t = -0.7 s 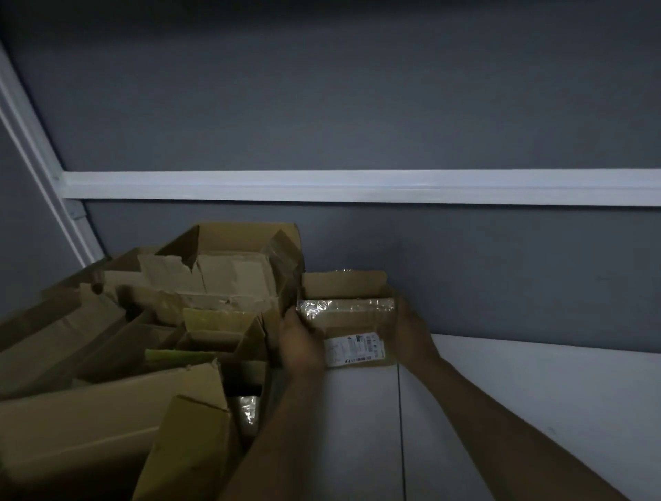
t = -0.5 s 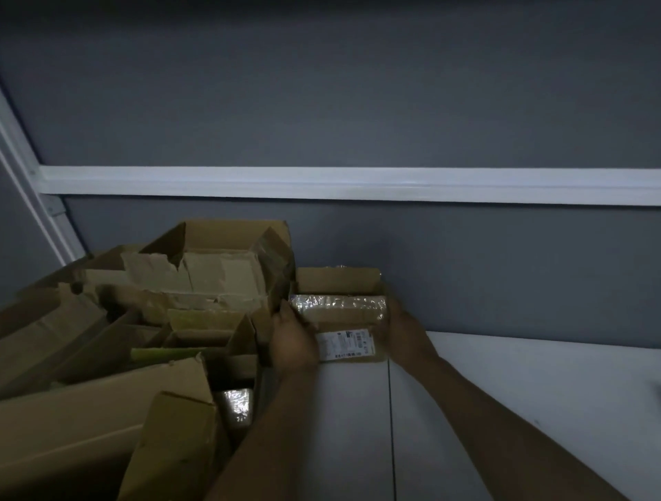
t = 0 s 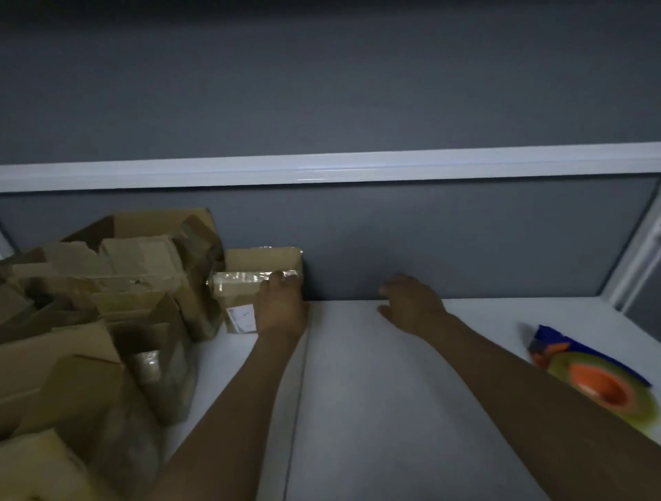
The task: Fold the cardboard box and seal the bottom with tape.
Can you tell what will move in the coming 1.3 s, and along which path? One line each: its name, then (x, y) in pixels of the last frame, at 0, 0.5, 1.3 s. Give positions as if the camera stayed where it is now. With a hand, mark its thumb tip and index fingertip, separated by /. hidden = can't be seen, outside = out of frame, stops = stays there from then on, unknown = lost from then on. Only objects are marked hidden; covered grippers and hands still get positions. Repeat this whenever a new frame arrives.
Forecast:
yellow tape roll with blue and orange dispenser: (594, 379) (633, 400) (589, 348)
left hand: (300, 296)/(291, 281) (518, 372)/(483, 343) (490, 340)/(467, 321)
right hand: (376, 302)/(380, 288) (597, 382)/(604, 376) (557, 359)/(583, 327)

